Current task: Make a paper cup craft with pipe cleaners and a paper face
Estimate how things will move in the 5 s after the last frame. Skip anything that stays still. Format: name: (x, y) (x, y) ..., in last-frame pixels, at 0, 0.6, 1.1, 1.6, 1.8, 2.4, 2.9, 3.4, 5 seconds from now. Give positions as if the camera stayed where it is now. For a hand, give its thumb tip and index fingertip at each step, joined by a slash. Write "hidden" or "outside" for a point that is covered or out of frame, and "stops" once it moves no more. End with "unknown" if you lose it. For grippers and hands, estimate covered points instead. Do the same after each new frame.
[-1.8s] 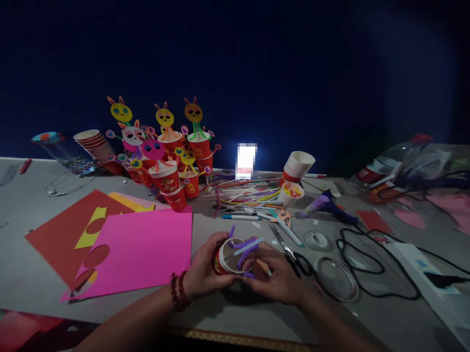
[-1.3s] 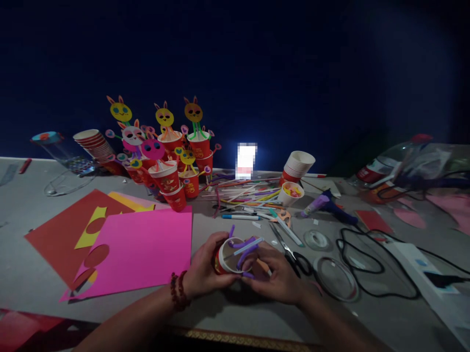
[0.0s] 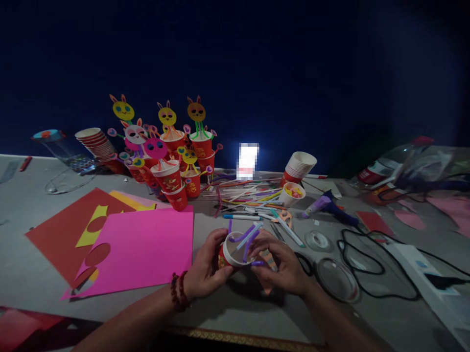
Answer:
red paper cup with purple straws: (234, 251) (234, 250) (232, 250) (232, 250) (231, 250) (234, 251) (230, 249) (204, 224) (191, 224)
bright pink paper sheet: (141, 250) (141, 250) (141, 250) (141, 250) (141, 250) (141, 250) (141, 250) (141, 250) (133, 244)
left hand: (231, 269)/(228, 232) (235, 271)/(225, 231) (238, 274)/(226, 233) (236, 271)/(222, 229) (235, 268)/(221, 227) (237, 267)/(225, 227) (231, 249)/(220, 221) (206, 217)/(198, 205) (71, 257)/(75, 246)
right hand: (252, 265)/(253, 259) (257, 253)/(257, 249) (257, 250)/(260, 244) (256, 251)/(257, 245) (256, 252)/(256, 244) (257, 251)/(256, 240) (283, 220)/(282, 226) (320, 214)/(317, 234) (253, 235)/(253, 243)

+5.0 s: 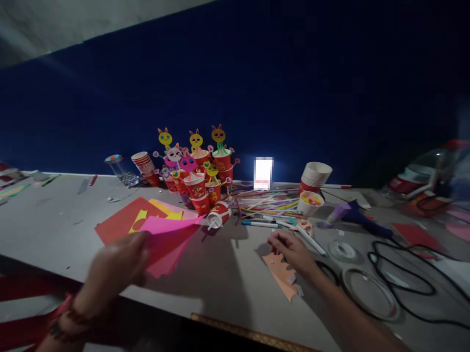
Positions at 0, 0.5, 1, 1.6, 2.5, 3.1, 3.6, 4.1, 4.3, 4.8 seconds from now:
bright pink paper sheet: (167, 240) (189, 267) (220, 306) (223, 295) (219, 280) stops
small clear tape roll: (343, 251) (343, 251) (343, 251) (343, 251) (311, 261) (269, 293) stops
right hand: (270, 237)/(270, 246) (274, 231)/(265, 241) (280, 289)/(271, 252) (277, 273)/(265, 252) (310, 272)/(309, 247) (274, 310)/(269, 271) (275, 310)/(275, 265) (278, 308)/(274, 270) stops

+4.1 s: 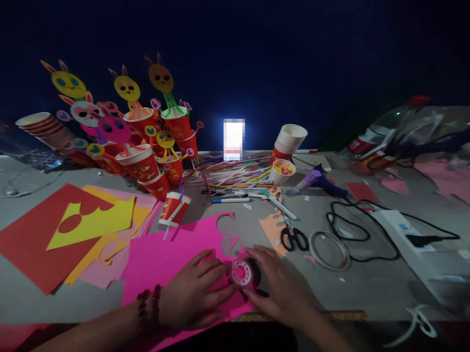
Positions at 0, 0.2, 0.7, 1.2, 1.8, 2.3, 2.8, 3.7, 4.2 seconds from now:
small clear tape roll: (242, 273) (241, 273) (241, 271) (242, 273) (241, 276) (240, 280) stops
left hand: (221, 311)/(238, 288) (222, 311)/(237, 287) (223, 311)/(237, 286) (222, 322)/(239, 288) (234, 330)/(253, 290) (238, 329)/(254, 289) (238, 331)/(249, 289) stops
right hand: (249, 285)/(245, 252) (249, 284)/(245, 254) (249, 284)/(246, 254) (250, 285)/(245, 253) (255, 289)/(243, 255) (292, 223)/(293, 231) (238, 206)/(239, 209) (211, 187)/(212, 182) unknown

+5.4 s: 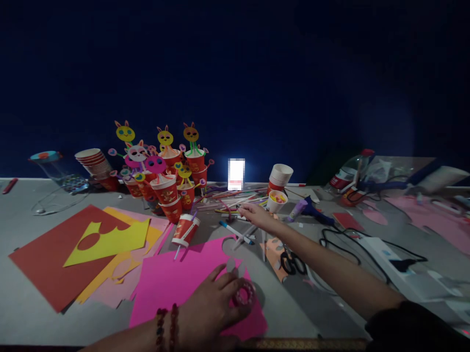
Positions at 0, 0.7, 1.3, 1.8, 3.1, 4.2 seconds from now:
black-tipped marker pen: hidden (257, 290) (259, 288) (258, 279) (296, 282) (289, 283)
left hand: (243, 345)/(252, 307) (238, 342)/(253, 307) (239, 339)/(254, 304) (243, 282)/(241, 279) (248, 313)/(253, 280) outside/(257, 303)
right hand: (238, 209)/(243, 216) (251, 296)/(254, 300) (251, 292)/(253, 299) (254, 289)/(255, 296) (277, 280)/(270, 282) (272, 279)/(267, 282)

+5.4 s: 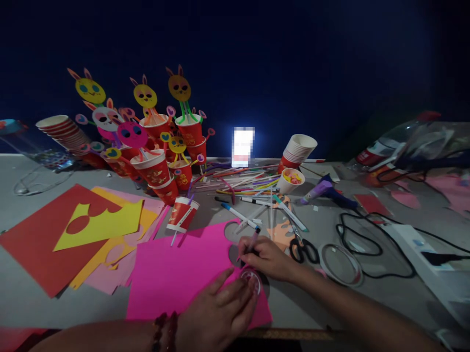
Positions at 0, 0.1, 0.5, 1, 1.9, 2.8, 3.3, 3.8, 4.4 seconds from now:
black-tipped marker pen: (250, 245) (248, 246) (252, 246) (286, 274) (310, 323) (291, 345) (303, 304) outside outside
left hand: (247, 349)/(262, 297) (247, 347)/(262, 297) (248, 350)/(261, 301) outside/(261, 298) outside/(265, 299) (242, 321)/(267, 308) (242, 322)/(266, 307) (237, 305)/(260, 311) (244, 307)/(258, 308)
right hand: (244, 257)/(245, 264) (242, 258)/(244, 265) (245, 256)/(247, 262) (270, 272)/(266, 278) (287, 310)/(280, 310) (268, 327)/(261, 328) (284, 296)/(279, 304) (256, 334)/(246, 330) (248, 329)/(239, 323)

